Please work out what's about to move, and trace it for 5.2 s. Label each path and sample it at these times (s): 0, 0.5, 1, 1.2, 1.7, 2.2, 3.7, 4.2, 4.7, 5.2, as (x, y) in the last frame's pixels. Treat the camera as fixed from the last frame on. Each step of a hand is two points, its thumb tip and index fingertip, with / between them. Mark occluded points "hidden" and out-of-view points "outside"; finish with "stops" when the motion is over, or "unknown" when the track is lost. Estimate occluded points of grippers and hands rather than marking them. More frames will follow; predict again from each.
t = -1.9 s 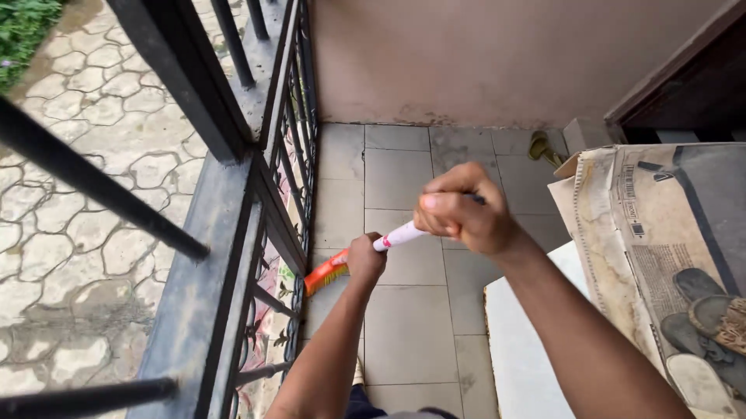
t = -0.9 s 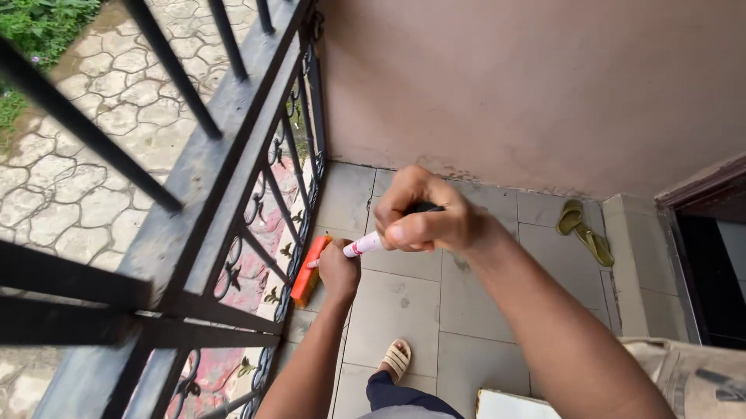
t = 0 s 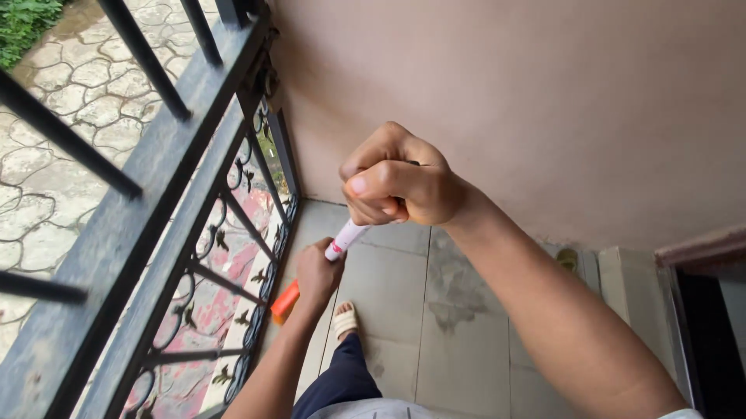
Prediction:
orange broom with white floral handle: (332, 253) (313, 174) (345, 112) (346, 106) (341, 125) (329, 235) outside outside outside outside
left hand: (343, 249)/(338, 249) (325, 204)/(316, 202) (355, 153)/(346, 165) (346, 135)/(337, 146) (327, 164)/(321, 167) (311, 259)/(307, 267) outside outside outside outside
right hand: (353, 187)/(400, 207) (311, 74)/(347, 86) outside outside outside (345, 119)/(340, 117) outside outside outside unknown

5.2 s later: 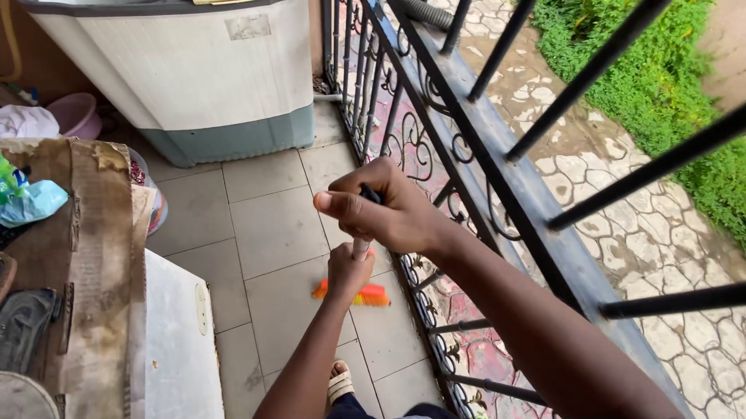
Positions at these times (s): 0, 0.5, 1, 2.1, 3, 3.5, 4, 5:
orange broom with white floral handle: (359, 253) (338, 179) (375, 165) (323, 71) (325, 83) (330, 103) (332, 32) (345, 43)
left hand: (372, 250)/(364, 256) (362, 191)/(357, 198) (376, 187)/(377, 194) (347, 118)/(348, 120) (347, 134)/(360, 128) (348, 148)/(360, 141) (360, 97)/(348, 103) (369, 101)/(371, 106)
right hand: (322, 199)/(372, 225) (323, 174)/(348, 189) (355, 65)/(396, 96) outside outside outside outside outside

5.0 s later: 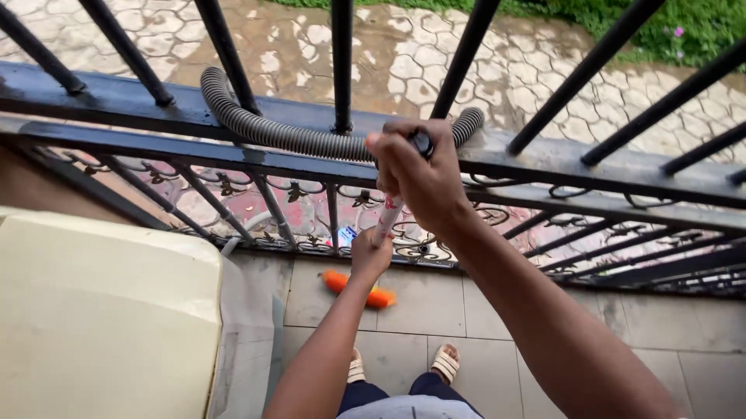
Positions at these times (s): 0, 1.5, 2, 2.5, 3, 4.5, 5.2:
orange broom with white floral handle: (378, 240) (350, 256) (394, 271) (525, 273) (620, 271) outside outside
left hand: (388, 235)/(390, 235) (382, 254)/(381, 248) (404, 275)/(402, 281) (501, 277)/(501, 279) (569, 285)/(568, 284) outside outside
right hand: (374, 138)/(392, 170) (303, 218)/(324, 230) (435, 228)/(470, 251) (654, 264)/(672, 294) outside outside outside

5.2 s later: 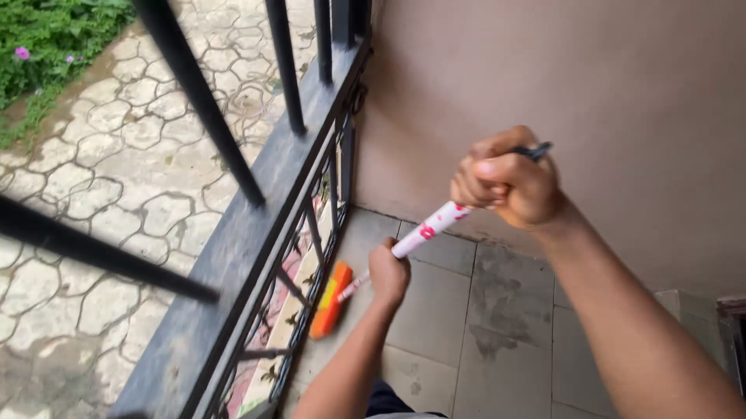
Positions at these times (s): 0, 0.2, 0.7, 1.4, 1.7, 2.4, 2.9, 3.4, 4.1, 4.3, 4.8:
orange broom with white floral handle: (400, 249) (415, 223) (421, 158) (455, 120) (435, 142) (384, 252) (348, 325) (375, 316) (390, 418) outside outside
left hand: (396, 248)/(400, 243) (414, 236)/(417, 231) (412, 181)/(418, 176) (435, 150)/(433, 149) (413, 170)/(411, 168) (370, 266)/(368, 260) (343, 318)/(334, 315) (337, 320)/(325, 318) (356, 392)/(350, 389) outside outside
right hand: (486, 166)/(513, 185) (483, 114)/(509, 131) (486, 72)/(514, 84) outside (486, 36)/(502, 50) (431, 200)/(435, 184) (382, 321)/(373, 300) (433, 266)/(412, 244) outside outside unknown

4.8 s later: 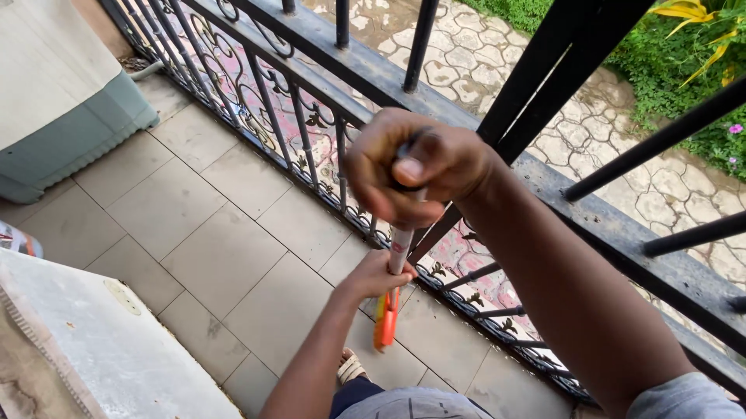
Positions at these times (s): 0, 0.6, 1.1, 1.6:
orange broom with white floral handle: (395, 265) (392, 247) (419, 230) (405, 242)
left hand: (408, 283)/(417, 276) (396, 243)/(387, 249) (397, 227)/(390, 232) (384, 245)/(382, 243)
right hand: (406, 174)/(393, 213) (384, 170)/(413, 190) (477, 152)/(507, 169) (425, 181)/(461, 189)

